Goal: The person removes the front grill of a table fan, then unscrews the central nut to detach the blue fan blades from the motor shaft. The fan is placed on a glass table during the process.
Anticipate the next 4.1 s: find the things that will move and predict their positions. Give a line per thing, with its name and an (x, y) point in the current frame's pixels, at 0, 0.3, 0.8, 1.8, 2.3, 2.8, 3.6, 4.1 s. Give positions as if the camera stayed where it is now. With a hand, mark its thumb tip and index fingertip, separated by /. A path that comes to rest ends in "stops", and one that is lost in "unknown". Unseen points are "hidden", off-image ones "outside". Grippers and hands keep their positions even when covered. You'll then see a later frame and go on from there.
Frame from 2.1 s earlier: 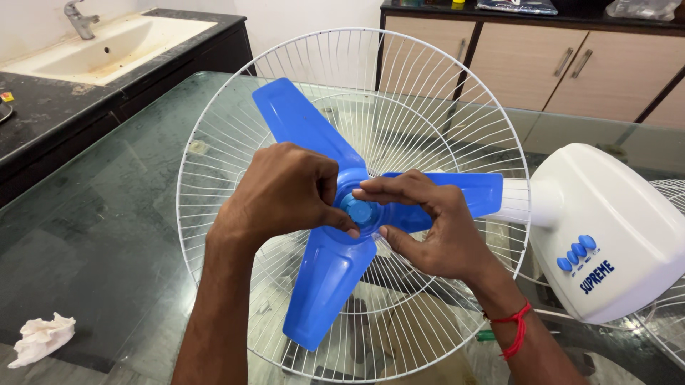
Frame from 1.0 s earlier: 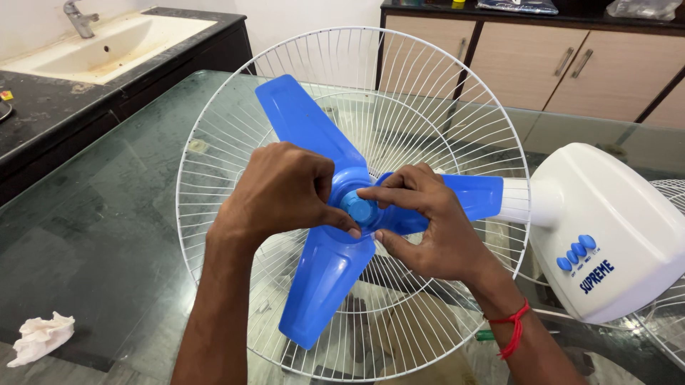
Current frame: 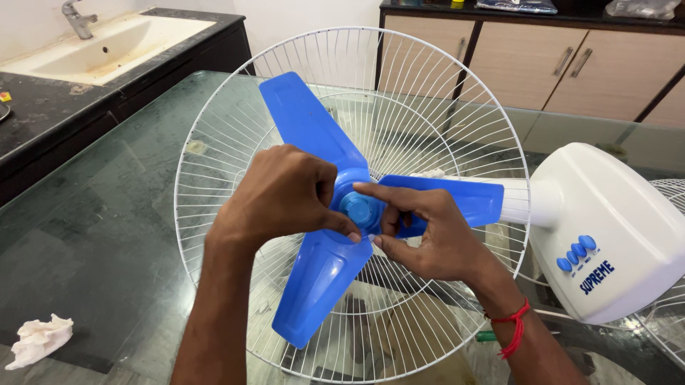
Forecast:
left hand: (348, 236)/(318, 209) (347, 228)/(314, 203) (342, 233)/(309, 206) (345, 233)/(316, 206) (341, 217)/(303, 195) (354, 231)/(320, 204) (359, 242)/(327, 205) (342, 221)/(310, 198)
right hand: (378, 243)/(356, 190) (382, 240)/(363, 197) (382, 236)/(363, 181) (376, 242)/(354, 192) (386, 230)/(370, 199) (380, 239)/(357, 195) (383, 240)/(355, 187) (385, 230)/(369, 201)

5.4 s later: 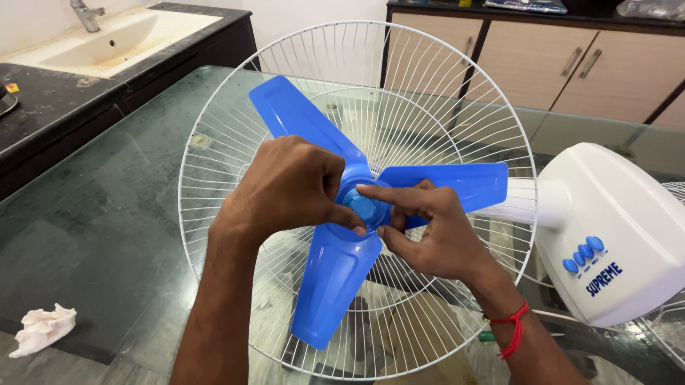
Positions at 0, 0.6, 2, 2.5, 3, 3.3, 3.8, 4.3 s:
left hand: (355, 229)/(321, 201) (343, 217)/(304, 194) (357, 231)/(324, 203) (346, 213)/(305, 192) (350, 224)/(318, 199) (345, 202)/(301, 189) (344, 228)/(310, 205) (343, 196)/(300, 188)
right hand: (385, 233)/(362, 193) (393, 224)/(385, 216) (391, 228)/(372, 192) (394, 227)/(383, 219) (390, 231)/(370, 196) (396, 226)/(383, 211) (389, 230)/(367, 194) (396, 224)/(385, 217)

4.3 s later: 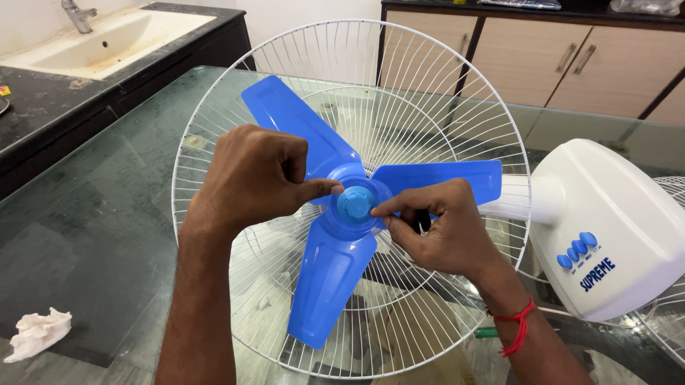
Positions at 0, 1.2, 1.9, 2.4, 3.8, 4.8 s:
left hand: (335, 195)/(291, 188) (342, 225)/(306, 199) (345, 223)/(304, 199) (342, 223)/(301, 200) (344, 219)/(302, 198) (345, 227)/(309, 199)
right hand: (390, 222)/(378, 215) (384, 226)/(362, 195) (384, 225)/(364, 196) (384, 225)/(363, 185) (385, 225)/(364, 186) (385, 224)/(364, 191)

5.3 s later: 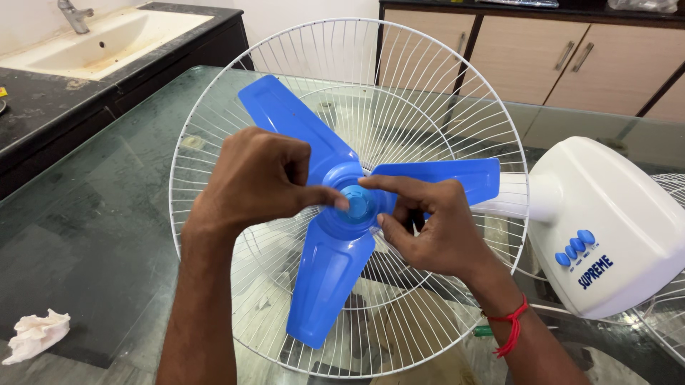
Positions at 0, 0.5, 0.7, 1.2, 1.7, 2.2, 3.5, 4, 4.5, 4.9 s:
left hand: (339, 206)/(293, 192) (338, 202)/(292, 187) (338, 184)/(287, 184) (328, 197)/(316, 186) (325, 218)/(338, 188) (323, 219)/(337, 187) (328, 225)/(342, 189) stops
right hand: (384, 222)/(365, 188) (387, 220)/(374, 210) (385, 218)/(373, 212) (362, 225)/(356, 191) (348, 225)/(365, 189) (350, 222)/(366, 194) (353, 222)/(362, 194) (354, 221)/(370, 199) stops

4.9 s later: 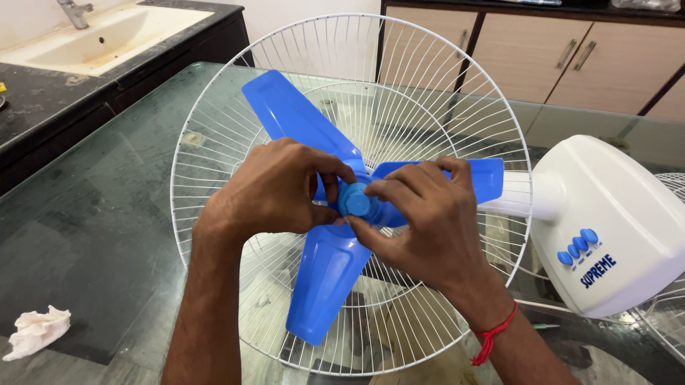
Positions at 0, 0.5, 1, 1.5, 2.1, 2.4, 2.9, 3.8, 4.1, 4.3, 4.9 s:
left hand: (329, 221)/(347, 186) (331, 219)/(352, 185) (331, 219)/(353, 187) (334, 220)/(351, 188) (334, 221)/(353, 185) (335, 223)/(349, 181) (337, 230)/(355, 179) (338, 230)/(355, 177) (339, 230)/(356, 178) (342, 223)/(353, 173) (342, 191)/(334, 162)
right hand: (353, 224)/(371, 197) (354, 224)/(374, 197) (356, 225)/(374, 194) (358, 226)/(367, 192) (358, 222)/(363, 195) (362, 224)/(370, 190) (354, 220)/(379, 204) (364, 226)/(366, 191) (357, 222)/(375, 199) (357, 223)/(382, 215) (361, 230)/(377, 224)

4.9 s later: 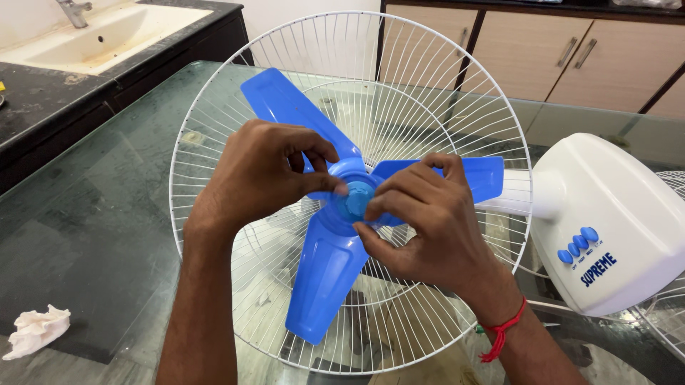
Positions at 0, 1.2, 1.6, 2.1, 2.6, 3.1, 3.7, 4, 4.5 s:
left hand: (341, 189)/(333, 160) (335, 219)/(349, 165) (331, 192)/(333, 158) (340, 183)/(336, 163) (342, 214)/(331, 184) (342, 184)/(324, 169) (339, 203)/(323, 177) (340, 173)/(316, 166) (333, 200)/(342, 174)
right hand: (360, 229)/(376, 222) (357, 229)/(356, 167) (363, 231)/(364, 186) (370, 231)/(384, 207) (363, 224)/(365, 194) (362, 233)/(376, 226) (359, 226)/(365, 196) (359, 226)/(377, 206) (355, 223)/(369, 195)

